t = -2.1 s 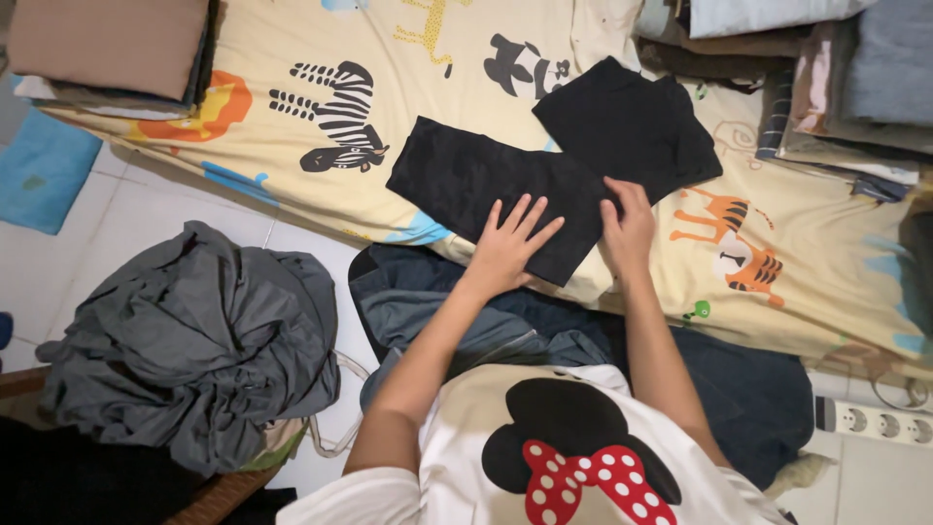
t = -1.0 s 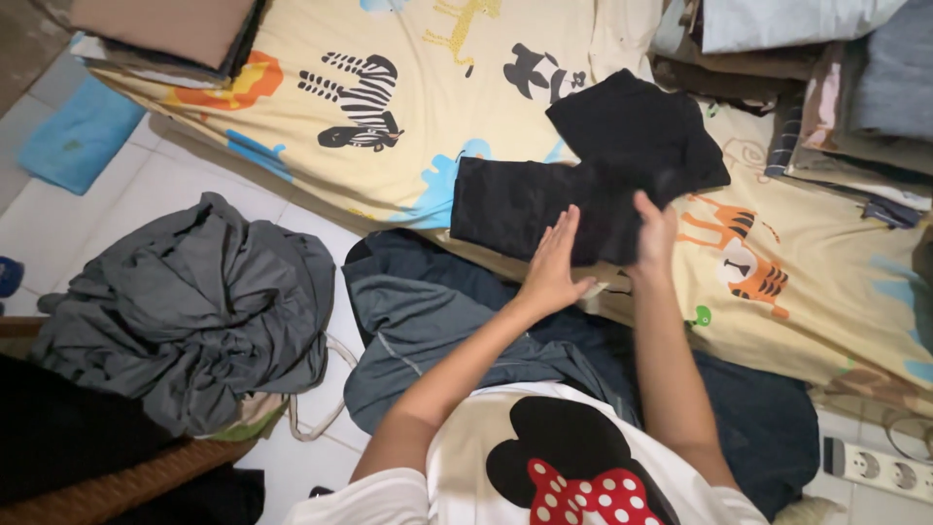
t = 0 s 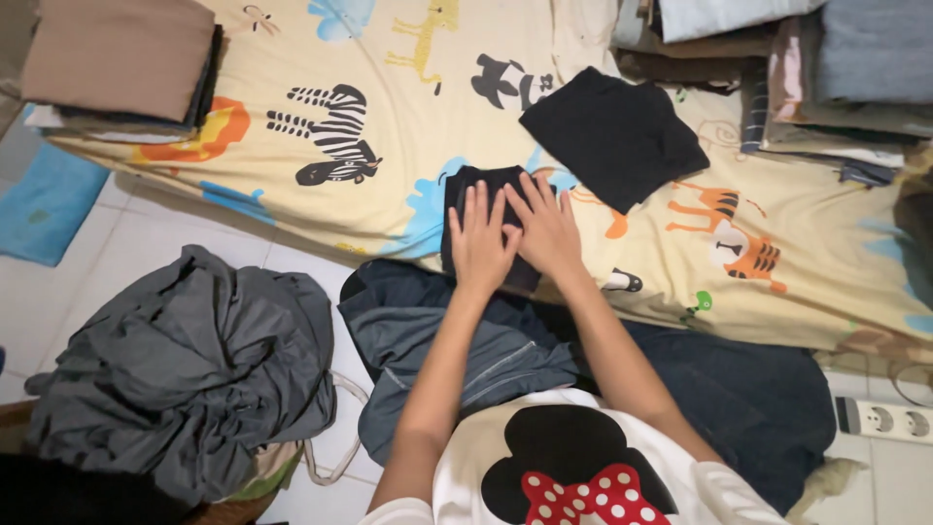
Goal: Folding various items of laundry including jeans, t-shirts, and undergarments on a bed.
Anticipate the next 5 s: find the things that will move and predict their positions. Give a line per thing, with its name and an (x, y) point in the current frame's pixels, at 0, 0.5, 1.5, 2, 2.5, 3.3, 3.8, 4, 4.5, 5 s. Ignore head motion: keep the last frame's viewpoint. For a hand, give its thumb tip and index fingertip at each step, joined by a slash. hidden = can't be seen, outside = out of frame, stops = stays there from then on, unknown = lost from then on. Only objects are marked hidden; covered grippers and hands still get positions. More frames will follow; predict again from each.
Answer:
plain black shorts: (488, 222) (473, 236) (394, 116) (385, 123) (372, 125) (339, 91) stops
black Adidas shorts with white logo: (609, 137) (609, 137) (609, 137) (609, 137) (543, 150) (515, 193) (524, 194) (538, 149) (555, 143) (487, 211)
left hand: (516, 233)/(500, 195) (478, 232)/(433, 209) (399, 187)/(374, 172) (399, 194)/(379, 181) (394, 196)/(374, 182) (478, 214)/(457, 193) (445, 169)/(444, 154) (417, 119)/(412, 109) (360, 110)/(358, 108) (533, 132)/(526, 112)
right hand: (507, 231)/(508, 190) (557, 223)/(562, 200) (621, 339)/(630, 303) (637, 221)/(660, 199) (533, 254)/(528, 239) (618, 209)/(627, 183) (658, 155)/(656, 145) (748, 83)/(735, 71) (828, 59)/(829, 48) (538, 128)/(530, 116)

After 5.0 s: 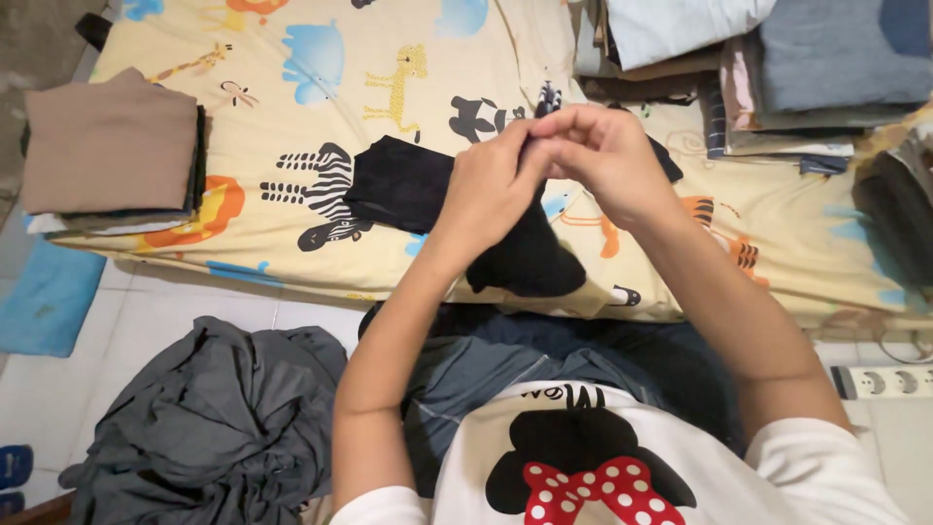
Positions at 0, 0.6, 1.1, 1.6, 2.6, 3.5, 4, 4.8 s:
black Adidas shorts with white logo: (528, 245) (535, 247) (564, 131) (550, 227) (535, 199) (549, 175) (381, 146) (394, 144)
black shorts with small white mark: (663, 160) (663, 160) (663, 160) (663, 160) (663, 160) (663, 160) (663, 160) (643, 110)
left hand: (549, 155)/(538, 135) (510, 187)/(532, 160) (445, 177)/(461, 167) (490, 259)/(492, 245) (491, 222)/(460, 213) (526, 193)/(522, 200) (377, 167)/(346, 158) (387, 184)/(334, 176)
right hand: (551, 149)/(542, 138) (600, 218)/(585, 178) (682, 174)/(669, 161) (638, 241)/(636, 235) (603, 198)/(617, 186) (617, 195)/(617, 185) (614, 196)/(613, 187) (639, 158)/(677, 138)

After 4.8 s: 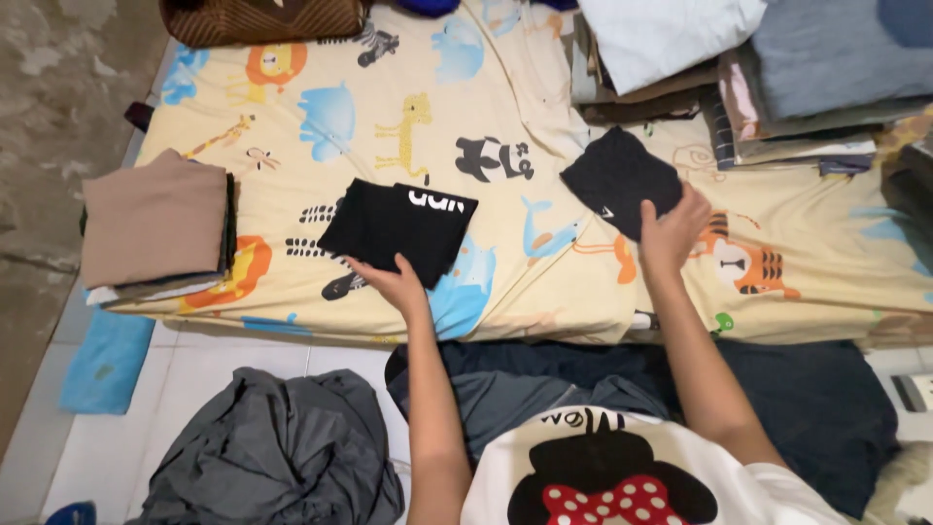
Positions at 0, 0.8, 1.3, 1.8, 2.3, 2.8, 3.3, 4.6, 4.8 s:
black shorts with small white mark: (621, 179) (596, 224) (573, 244) (573, 249) (597, 239) (586, 254) (524, 232) (595, 251) (647, 248)
left hand: (401, 261)/(351, 260) (531, 279)/(512, 243) (514, 276)/(514, 256) (504, 278)/(512, 259) (523, 288)/(514, 260) (547, 317)/(531, 270) (414, 248)/(385, 203) (685, 300)/(681, 246) (700, 313)/(711, 255)
right hand: (643, 210)/(677, 187) (561, 300)/(544, 285) (570, 277)/(571, 228) (535, 305)/(530, 270) (656, 221)/(676, 192) (641, 212)/(673, 193) (674, 220)/(680, 205) (719, 239)/(713, 221) (778, 231)/(767, 210)

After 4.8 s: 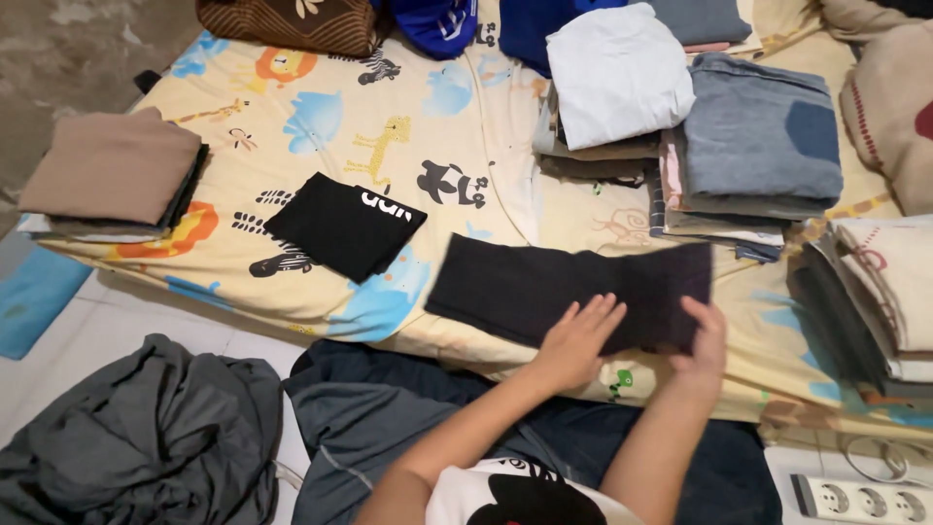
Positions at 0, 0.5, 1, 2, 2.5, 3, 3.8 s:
black shorts with small white mark: (571, 293) (545, 290) (550, 297) (516, 284) (551, 290) (560, 318) (565, 319)
left hand: (603, 363)/(619, 308) (600, 397)/(602, 383) (594, 382)/(595, 321) (496, 303)/(523, 294) (524, 312)/(526, 300) (535, 324)/(503, 276) (536, 330)/(521, 276)
right hand: (684, 301)/(682, 282) (577, 302)/(591, 274) (653, 310)/(659, 300) (552, 294)/(559, 272) (577, 290)/(578, 273) (594, 314)/(593, 293) (600, 292)/(601, 273)

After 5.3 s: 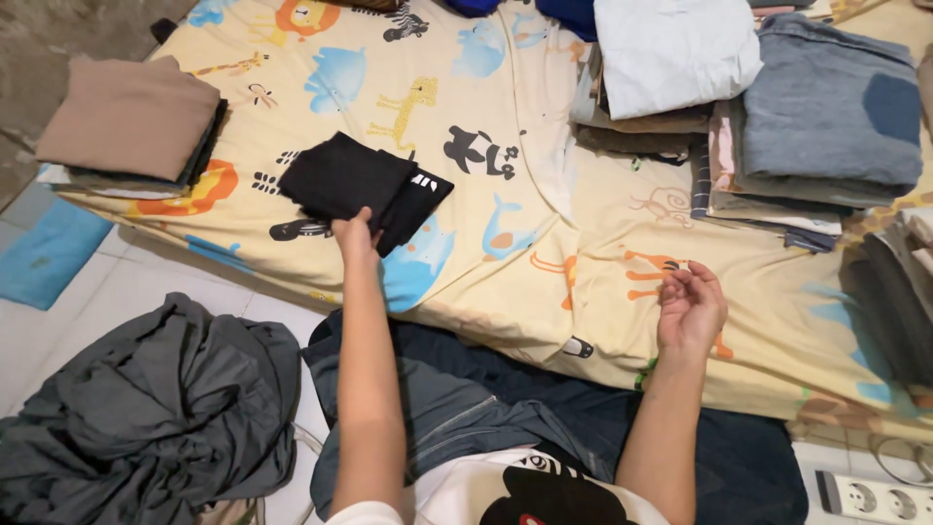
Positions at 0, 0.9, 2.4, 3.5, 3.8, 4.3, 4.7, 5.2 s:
black Adidas shorts with white logo: (418, 197) (418, 197) (332, 116) (312, 163) stops
black shorts with small white mark: (347, 178) (355, 179) (264, 82) (255, 189) stops
left hand: (365, 204)/(352, 200) (430, 216)/(389, 169) (243, 121)/(256, 109) (335, 217)/(310, 196) (411, 240)/(384, 214) (589, 296)/(578, 264) (562, 280)/(560, 281) (555, 298)/(557, 294)
right hand: (695, 274)/(695, 261) (688, 270)/(688, 259) (692, 273)/(692, 264) (686, 268)/(687, 258) (680, 267)/(680, 258) (606, 278)/(625, 261) (621, 281)/(625, 279) (652, 276)/(678, 252)

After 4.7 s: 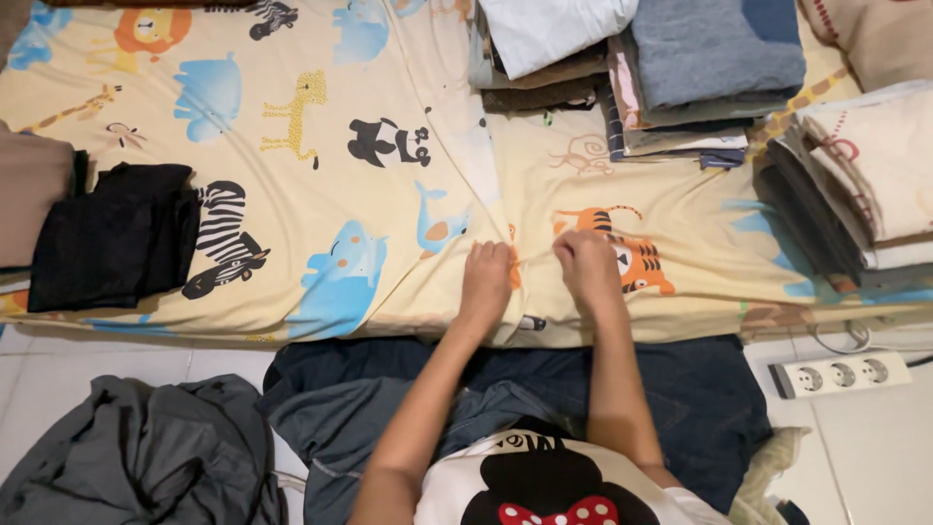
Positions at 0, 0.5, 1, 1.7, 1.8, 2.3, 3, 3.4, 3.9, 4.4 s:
cream cloth with red pattern: (878, 157) (878, 157) (878, 157) (878, 157) outside (745, 147) (485, 232) (466, 243) (474, 239) (480, 242)
left hand: (505, 265)/(503, 267) (502, 286)/(503, 282) (653, 233)/(653, 185) (908, 259)/outside (907, 240)/(928, 209) (575, 124)/(589, 124) (426, 251)/(417, 244) (446, 258)/(430, 249) (425, 248)/(419, 247) (461, 256)/(450, 234)
right hand: (562, 253)/(565, 250) (590, 241)/(608, 211) (568, 257)/(582, 217) (568, 268)/(581, 227) (568, 268)/(580, 228) (562, 259)/(574, 226) (568, 215)/(567, 199) (535, 203)/(529, 189) (555, 193)/(545, 186) (547, 203)/(541, 198)

